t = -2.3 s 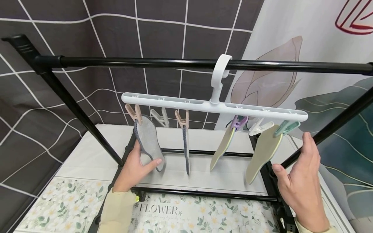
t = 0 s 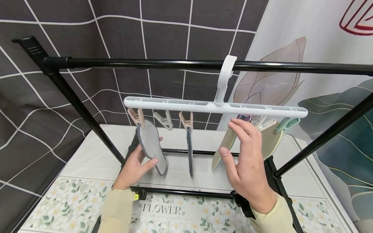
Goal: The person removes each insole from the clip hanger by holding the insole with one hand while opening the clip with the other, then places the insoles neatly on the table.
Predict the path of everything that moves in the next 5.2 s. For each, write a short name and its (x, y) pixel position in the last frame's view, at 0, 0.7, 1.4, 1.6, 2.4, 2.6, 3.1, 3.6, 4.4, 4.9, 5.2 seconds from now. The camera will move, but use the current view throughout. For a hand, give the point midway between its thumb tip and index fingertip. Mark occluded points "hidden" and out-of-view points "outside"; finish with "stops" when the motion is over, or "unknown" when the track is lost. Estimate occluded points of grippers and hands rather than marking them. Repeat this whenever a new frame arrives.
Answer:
gray fleece insole: (152, 145) (152, 147) (149, 144) (148, 141) (148, 136) (143, 135) (157, 171) (159, 171) (158, 169) stops
left hand: (156, 146) (158, 149) (158, 150) (158, 152) (158, 154) (159, 155) (158, 155) (158, 155) (158, 152) stops
right hand: (229, 135) (200, 132) (159, 135) (152, 133) (138, 120) (135, 124) (135, 126) (133, 124) (136, 122) stops

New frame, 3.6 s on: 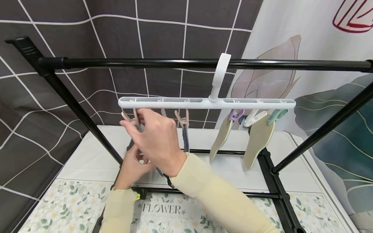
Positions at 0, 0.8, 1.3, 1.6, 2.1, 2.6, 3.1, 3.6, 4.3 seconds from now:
gray fleece insole: (158, 170) (157, 169) (156, 167) (156, 167) (156, 167) (155, 166) (152, 160) (146, 153) (144, 152)
left hand: (157, 155) (157, 152) (156, 151) (156, 152) (156, 152) (157, 152) (156, 152) (152, 147) (151, 147)
right hand: (131, 124) (134, 122) (134, 121) (134, 121) (135, 119) (136, 118) stops

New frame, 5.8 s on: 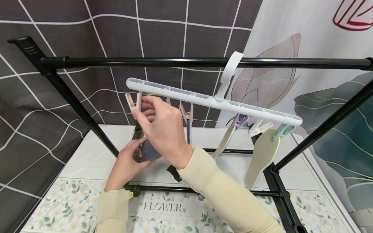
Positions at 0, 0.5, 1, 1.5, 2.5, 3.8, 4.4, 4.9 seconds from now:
gray fleece insole: (150, 150) (154, 151) (158, 153) (162, 158) (162, 166) (161, 187) (168, 199) (171, 205)
left hand: (153, 151) (155, 153) (156, 155) (157, 160) (157, 167) (153, 189) (161, 199) (165, 204)
right hand: (138, 106) (143, 107) (151, 107) (164, 110) (189, 109) (190, 108) stops

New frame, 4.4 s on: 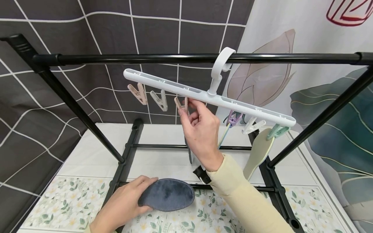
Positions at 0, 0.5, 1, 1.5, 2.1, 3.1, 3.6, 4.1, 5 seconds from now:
gray fleece insole: (164, 195) (167, 201) (168, 204) (167, 206) (164, 203) stops
gray fleece insole: (190, 153) (190, 153) (190, 153) (190, 153) (190, 153) (190, 153) (190, 153) (178, 144) (173, 141)
white clip hanger: (210, 98) (210, 98) (212, 98) (210, 98) (203, 97) (206, 98) (205, 97) (205, 98) (210, 99)
left hand: (157, 195) (161, 201) (162, 205) (162, 207) (161, 204) (162, 161) (171, 148) (180, 145) (178, 146)
right hand: (185, 103) (184, 103) (185, 102) (183, 103) (172, 105) stops

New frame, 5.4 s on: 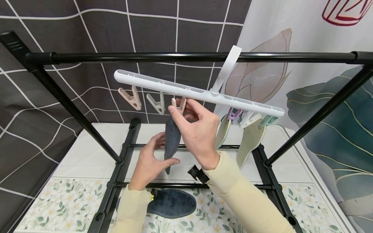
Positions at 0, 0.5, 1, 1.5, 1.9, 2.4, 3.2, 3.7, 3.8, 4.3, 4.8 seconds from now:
gray fleece insole: (172, 140) (172, 140) (172, 140) (173, 141) (173, 141) (173, 143) (170, 145) (170, 146) (170, 147) (170, 149) (169, 154)
left hand: (175, 147) (174, 146) (174, 147) (174, 147) (174, 148) (173, 150) (171, 152) (169, 154) (168, 154) (166, 156) (164, 160)
right hand: (174, 104) (176, 104) (178, 103) (179, 103) (180, 103) (181, 105) (182, 105) stops

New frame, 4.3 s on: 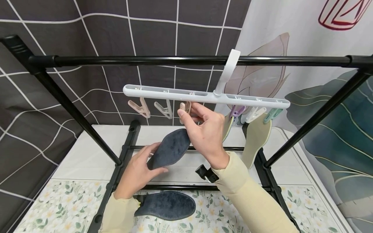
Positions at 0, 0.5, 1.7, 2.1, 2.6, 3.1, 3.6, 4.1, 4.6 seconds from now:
gray fleece insole: (170, 150) (169, 155) (167, 165) (167, 170) (165, 181) (166, 189) (167, 199) (166, 207) (163, 213)
left hand: (166, 157) (164, 161) (160, 171) (160, 176) (157, 185) (158, 194) (158, 202) (157, 209) (157, 216)

